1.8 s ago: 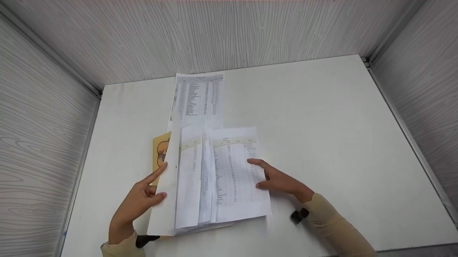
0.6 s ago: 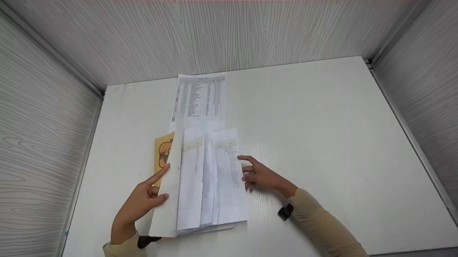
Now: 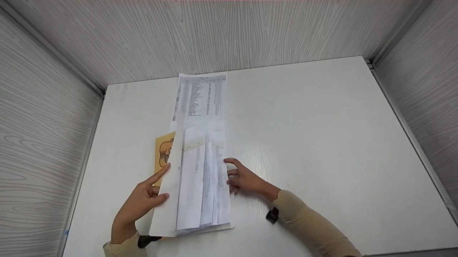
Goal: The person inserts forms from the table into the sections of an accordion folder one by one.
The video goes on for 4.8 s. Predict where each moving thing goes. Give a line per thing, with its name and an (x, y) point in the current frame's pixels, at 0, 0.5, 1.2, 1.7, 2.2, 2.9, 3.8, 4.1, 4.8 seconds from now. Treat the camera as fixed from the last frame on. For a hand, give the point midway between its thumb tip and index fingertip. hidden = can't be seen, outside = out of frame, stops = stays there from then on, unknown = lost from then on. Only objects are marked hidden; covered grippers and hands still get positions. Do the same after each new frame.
printed form with gray table: (200, 107) (200, 107) (200, 107) (200, 107) (200, 107) (200, 105) (216, 105) (216, 105) (242, 105)
right hand: (223, 167) (221, 169) (219, 170) (226, 149) (225, 134) (222, 131) (240, 135) (234, 128) (260, 129)

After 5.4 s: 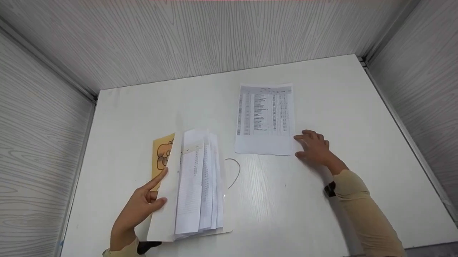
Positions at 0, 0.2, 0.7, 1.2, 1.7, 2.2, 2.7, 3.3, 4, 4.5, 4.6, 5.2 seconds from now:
yellow capybara accordion folder: (185, 186) (181, 173) (176, 145) (177, 144) (175, 141) (175, 140) (175, 140) (174, 140) (176, 129) stops
printed form with gray table: (266, 119) (265, 119) (265, 118) (266, 119) (267, 118) (270, 124) (269, 111) (230, 124) (215, 125) (216, 125) (212, 124) (202, 123)
left hand: (166, 181) (162, 169) (158, 138) (157, 138) (156, 134) (158, 134) (159, 134) (158, 134) (167, 123) stops
right hand: (293, 141) (293, 141) (291, 132) (281, 115) (282, 115) (286, 114) (287, 106) (252, 113) (237, 116) (237, 117) (233, 116) (217, 112)

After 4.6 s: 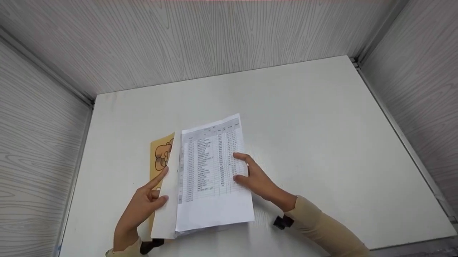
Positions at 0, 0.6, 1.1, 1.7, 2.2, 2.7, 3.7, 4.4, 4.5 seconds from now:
printed form with gray table: (211, 171) (202, 172) (199, 173) (193, 173) (193, 175) (191, 175) (189, 177) stops
right hand: (231, 161) (215, 161) (211, 163) (198, 165) (196, 167) (196, 162) (188, 163) (193, 155) (194, 156)

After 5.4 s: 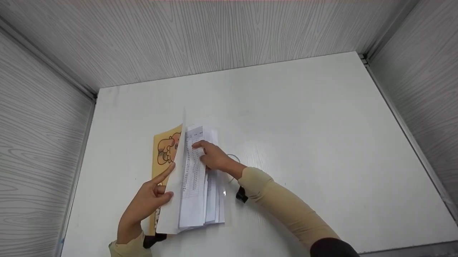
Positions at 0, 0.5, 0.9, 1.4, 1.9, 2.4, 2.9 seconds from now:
printed form with gray table: (190, 177) (192, 177) (200, 177) (200, 177) (200, 177) (200, 177) hidden
left hand: (172, 176) (173, 175) (175, 175) (179, 172) (184, 170) (198, 171) (211, 173)
right hand: (194, 148) (194, 149) (208, 152) (218, 163) (222, 165) stops

